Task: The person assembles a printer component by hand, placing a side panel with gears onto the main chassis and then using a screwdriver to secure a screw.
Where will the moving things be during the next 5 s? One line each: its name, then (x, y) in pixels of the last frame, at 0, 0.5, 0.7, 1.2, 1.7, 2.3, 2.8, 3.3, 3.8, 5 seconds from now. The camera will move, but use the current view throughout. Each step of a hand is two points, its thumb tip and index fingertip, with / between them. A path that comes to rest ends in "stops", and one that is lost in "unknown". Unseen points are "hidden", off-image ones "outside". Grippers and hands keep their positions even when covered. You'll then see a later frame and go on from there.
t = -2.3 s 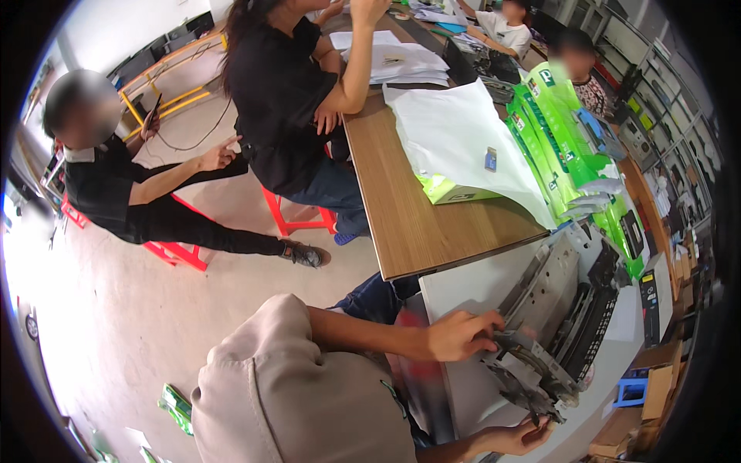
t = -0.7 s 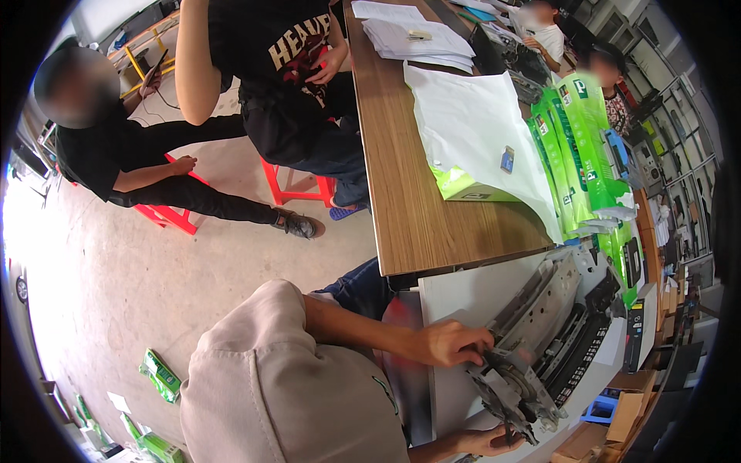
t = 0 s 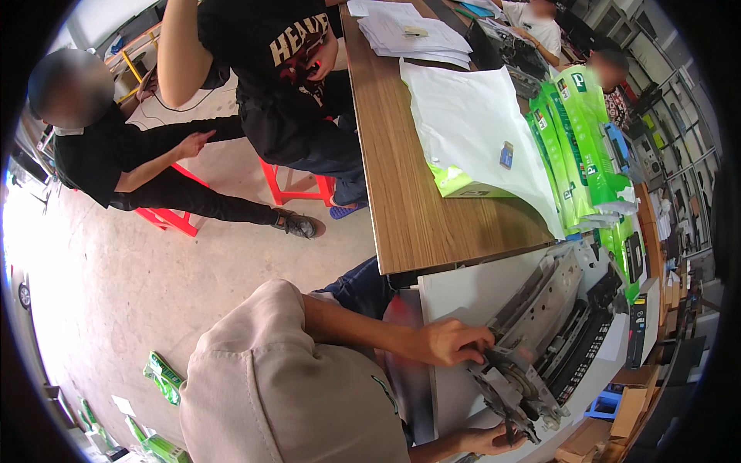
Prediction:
metal printer chassis: (558, 320) (559, 320) (558, 319) (557, 320) (557, 320) (558, 320) (558, 320) (560, 322) (559, 321) (542, 322)

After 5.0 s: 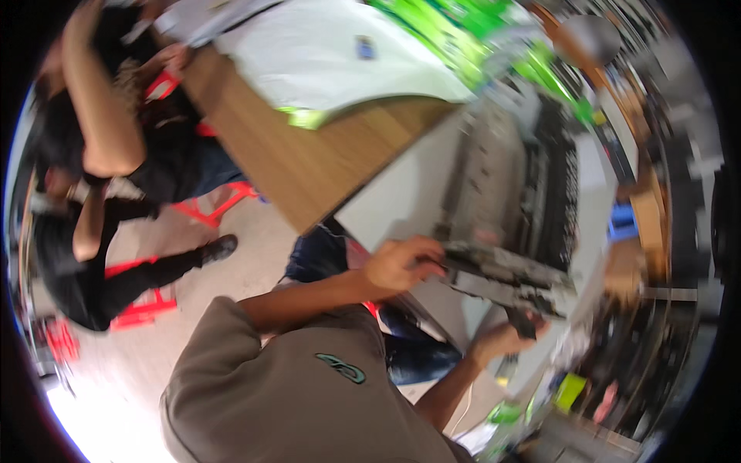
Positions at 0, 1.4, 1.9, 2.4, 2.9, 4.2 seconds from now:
gray metal side panel with gears and black flap: (500, 294) (501, 315) (513, 308) (512, 288) (509, 286) (507, 285)
left hand: (436, 272)/(438, 253) (443, 285)/(441, 259) (430, 256)/(428, 235) (442, 240)/(449, 224) (456, 240)/(461, 221) (457, 253)/(470, 228)
right hand: (528, 311)/(546, 309) (537, 329)/(556, 324) (539, 331)/(562, 329) (543, 330)/(560, 324) (547, 331)/(566, 324) (547, 348)/(549, 342)

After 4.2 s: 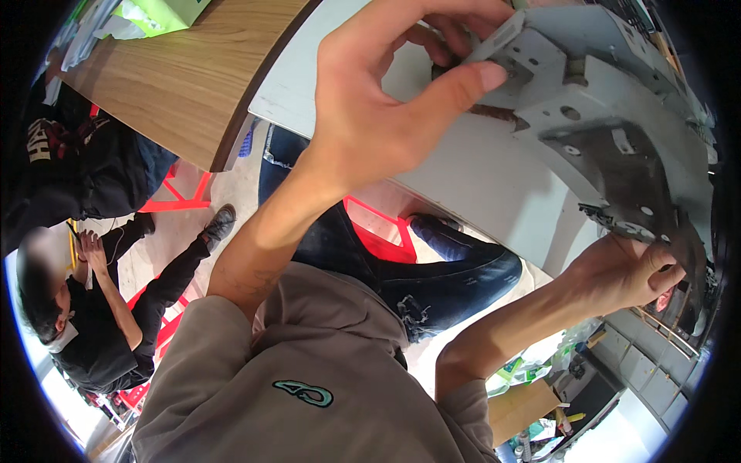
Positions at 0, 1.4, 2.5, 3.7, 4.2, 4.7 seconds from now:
gray metal side panel with gears and black flap: (608, 133) (622, 151) (618, 162) (595, 98) (601, 98) (602, 104)
metal printer chassis: (579, 29) (579, 29) (579, 29) outside outside outside
left hand: (486, 78)/(489, 11) (492, 77)/(506, 34) (480, 84)/(485, 37) (455, 51)/outside (438, 50)/(399, 1) (435, 48)/(408, 4)
right hand: (675, 254)/(675, 242) (669, 200)/(681, 193) (664, 202)/(674, 195) (662, 174)/(672, 175) (664, 166)/(675, 172) (655, 153)/(667, 157)

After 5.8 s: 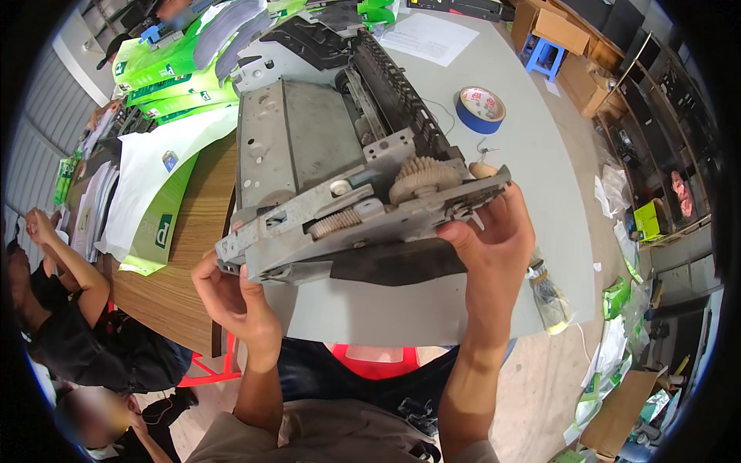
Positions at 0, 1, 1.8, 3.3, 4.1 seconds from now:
gray metal side panel with gears and black flap: (376, 235) (370, 232) (345, 218) (373, 217) (372, 219)
metal printer chassis: (324, 127) (320, 134) (261, 190) (316, 131) (337, 116)
left hand: (252, 272)/(223, 247) (252, 262)/(232, 249) (259, 253)/(232, 242) (331, 258)/(255, 188) (301, 255)/(259, 198)
right hand: (429, 228)/(481, 167) (445, 221)/(485, 188) (482, 187)/(504, 157) (434, 207)/(485, 153) (544, 192)/(546, 179)

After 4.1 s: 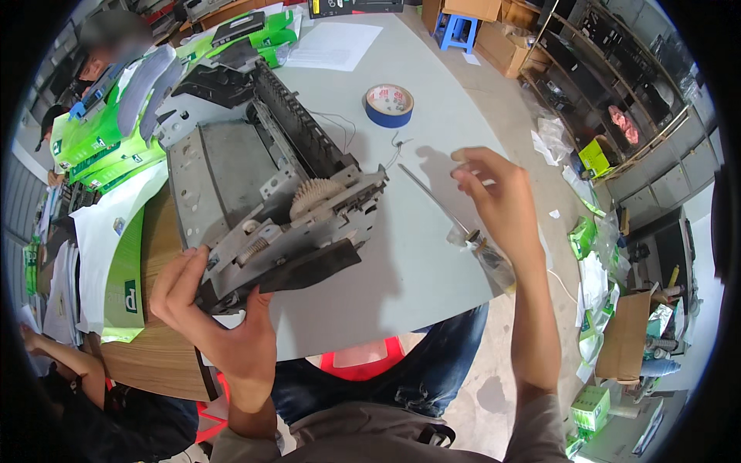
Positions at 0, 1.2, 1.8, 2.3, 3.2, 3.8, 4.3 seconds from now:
gray metal side panel with gears and black flap: (299, 241) (310, 245) (306, 244) (300, 244) (291, 243) stops
metal printer chassis: (249, 156) (238, 165) (234, 163) (207, 170) (199, 194) (234, 207) (240, 207)
long screwdriver with clear and yellow handle: (477, 243) (471, 162) (444, 120) (505, 263) (443, 353) (432, 350) (423, 361)
left hand: (251, 287)/(199, 251) (259, 293)/(208, 253) (284, 284)/(213, 252) (278, 281)/(223, 247) (277, 280)/(220, 242) (269, 272)/(215, 246) (263, 273)/(258, 281)
right hand: (460, 169)/(460, 156) (479, 183)/(461, 135) (461, 130)/(445, 89) (516, 285)/(559, 158) (455, 379)/(493, 272) (436, 367)/(482, 277) (424, 384)/(466, 286)

